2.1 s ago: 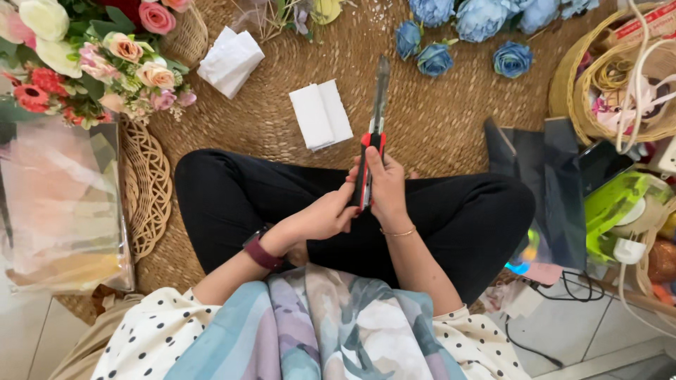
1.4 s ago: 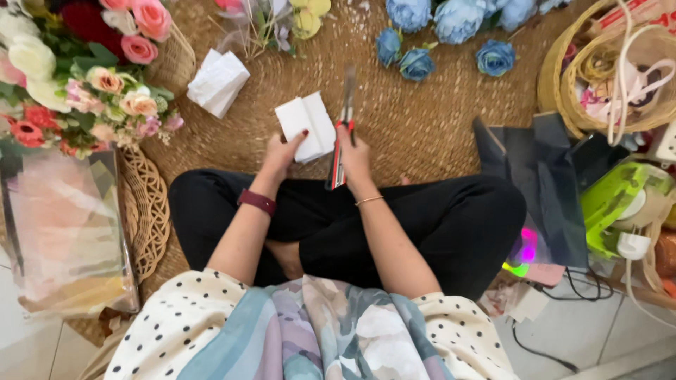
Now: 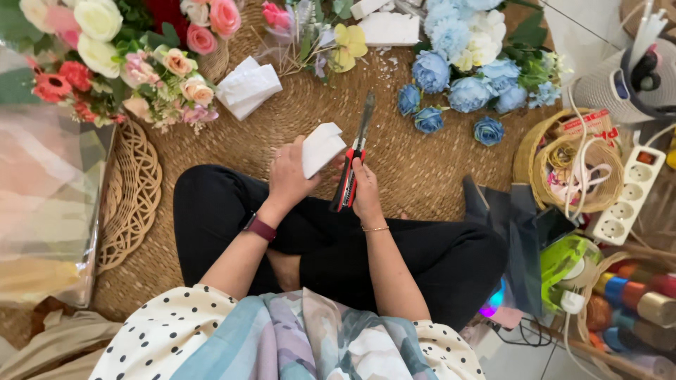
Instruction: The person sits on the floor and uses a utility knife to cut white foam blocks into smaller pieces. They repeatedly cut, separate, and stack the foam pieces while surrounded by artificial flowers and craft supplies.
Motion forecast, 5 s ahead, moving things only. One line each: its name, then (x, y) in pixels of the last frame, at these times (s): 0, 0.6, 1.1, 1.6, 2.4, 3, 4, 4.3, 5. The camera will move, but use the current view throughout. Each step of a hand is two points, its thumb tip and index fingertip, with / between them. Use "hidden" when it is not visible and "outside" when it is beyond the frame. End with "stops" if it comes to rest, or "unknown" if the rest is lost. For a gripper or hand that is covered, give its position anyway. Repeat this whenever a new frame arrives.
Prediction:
red and black utility knife: (355, 156) (360, 155) (370, 157) (364, 158) (384, 157) (387, 156) (368, 159) (367, 157) (362, 156)
small white foam block: (323, 155) (331, 157) (330, 159) (336, 162) (355, 166) (373, 161) (385, 159) stops
left hand: (319, 178)/(304, 139) (329, 185)/(317, 141) (325, 183)/(315, 148) (335, 189)/(316, 154) (326, 163)/(309, 143) (320, 164)/(308, 150) (318, 161)/(291, 141) (321, 170)/(299, 142) (320, 169)/(301, 147)
right hand: (357, 160)/(343, 166) (364, 159)/(350, 166) (359, 162)/(359, 163) (340, 171)/(358, 164) (363, 160)/(379, 165) (375, 158)/(393, 153) (356, 166)/(364, 161) (359, 163)/(363, 163) (354, 163)/(357, 163)

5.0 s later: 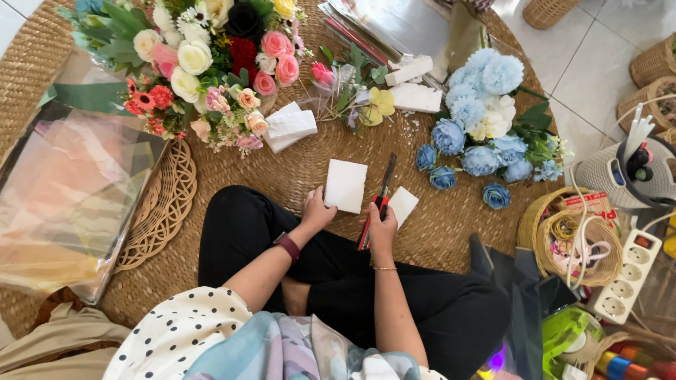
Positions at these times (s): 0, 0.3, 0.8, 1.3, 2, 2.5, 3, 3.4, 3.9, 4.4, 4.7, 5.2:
red and black utility knife: (380, 203) (376, 205) (367, 209) stops
left hand: (340, 209)/(325, 187) (340, 209)/(326, 189) (340, 209)/(331, 195) (342, 211)/(335, 200) (342, 212)/(336, 208) stops
right hand: (373, 207)/(375, 208) (371, 209)/(372, 209) (362, 212)/(365, 214) stops

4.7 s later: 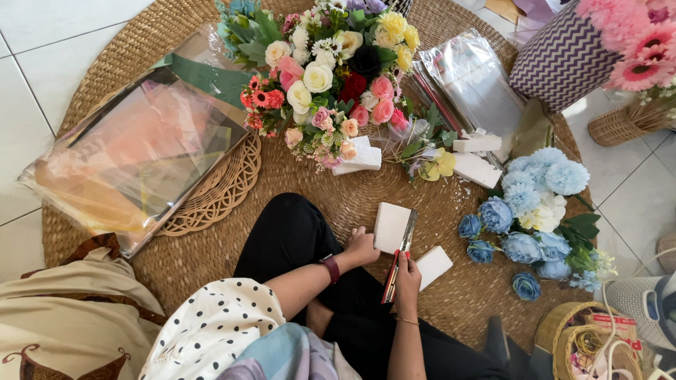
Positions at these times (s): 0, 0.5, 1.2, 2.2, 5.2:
red and black utility knife: (401, 255) (401, 256) (402, 256) (404, 258) (475, 266)
left hand: (382, 253)/(375, 247) (381, 254)/(374, 249) (382, 280)/(396, 250) unknown
right hand: (404, 258)/(399, 265) (404, 257)/(398, 264) (404, 254)/(398, 262) (402, 258)/(399, 262) (477, 272)/(463, 280)

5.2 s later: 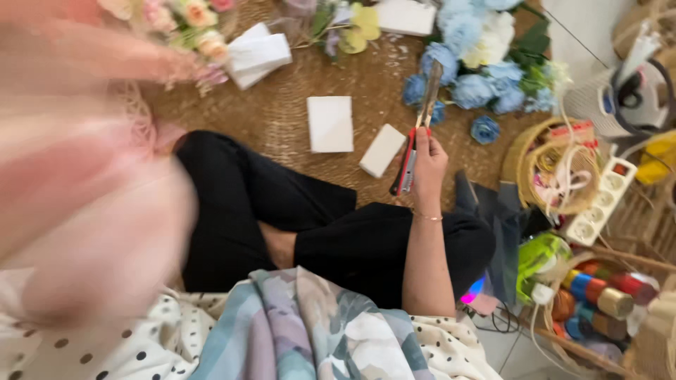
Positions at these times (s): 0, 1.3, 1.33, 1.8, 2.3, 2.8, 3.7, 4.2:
red and black utility knife: (419, 132) (377, 152) (378, 152) (366, 141) (354, 142) (352, 143) (372, 148) (363, 151)
large white foam block: (331, 123) (331, 123) (331, 123) (331, 123) (331, 123) (313, 152) (325, 149) (316, 142)
small white foam block: (382, 150) (355, 155) (356, 155) (343, 141) (332, 141) (331, 140) (331, 143) (345, 145)
left hand: (96, 139)/(99, 121) (330, 184)/(325, 171) (329, 184)/(325, 173) (328, 165)/(317, 165) (320, 149)/(313, 153) (327, 155)/(322, 143) (332, 158)/(322, 142) (339, 172)/(333, 143)
right hand: (422, 138)/(411, 151) (361, 161)/(373, 156) (363, 160)/(375, 154) (351, 149)/(362, 146) (341, 146)/(351, 144) (342, 147)/(351, 146) (359, 149)/(367, 150) (345, 156)/(358, 155)

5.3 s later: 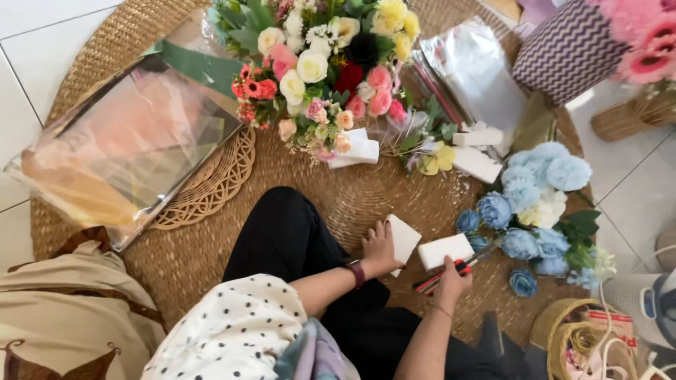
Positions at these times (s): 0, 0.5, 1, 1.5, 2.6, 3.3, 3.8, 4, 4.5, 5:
red and black utility knife: (457, 268) (453, 267) (408, 245) stops
large white foam block: (400, 241) (407, 228) (365, 246) (379, 258) (209, 193) (217, 192) (218, 200) (222, 184) (233, 163) (238, 167)
left hand: (406, 273)/(387, 228) (397, 265)/(380, 210) (363, 268)/(336, 212) (369, 274)/(330, 216) (194, 201)/(156, 197) (226, 221)/(203, 183) (232, 235)/(217, 197) (238, 216)/(221, 181) (250, 191)/(228, 158) (257, 190)/(229, 155)
right hand: (447, 255)/(459, 263) (449, 254)/(459, 257) (396, 243)/(411, 238) (364, 280)/(379, 260) (363, 295)/(362, 286) (358, 295)/(357, 287) (362, 294)/(363, 286) (360, 293)/(361, 285) (358, 293)/(360, 284) (353, 288)/(354, 280)

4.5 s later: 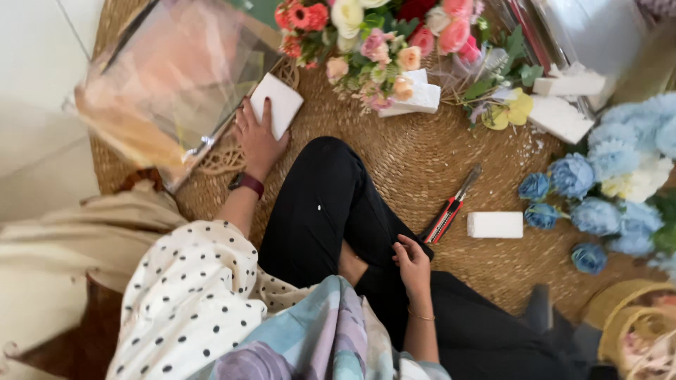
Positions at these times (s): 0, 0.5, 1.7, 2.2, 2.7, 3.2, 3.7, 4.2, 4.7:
red and black utility knife: (452, 205) (452, 205) (452, 205) (452, 205) (452, 205) (452, 205) (452, 205) (452, 205) (466, 215)
large white foam block: (275, 106) (279, 108) (230, 96) (267, 93) (450, 251) (466, 237) (457, 215) (428, 170) (436, 179)
left hand: (292, 137)/(270, 99) (299, 136)/(270, 97) (259, 134)/(206, 93) (298, 159)/(241, 97) (417, 288)/(462, 239) outside (412, 200)/(407, 196) (438, 182)/(419, 163) (442, 189)/(426, 172)
right hand: (399, 249)/(401, 240) (394, 244)/(395, 236) (446, 178)/(465, 162) (411, 173)/(412, 170) (463, 262)/(471, 243) (492, 262)/(496, 246) (462, 249)/(474, 242) (453, 223)/(469, 222) (449, 225)/(460, 224)

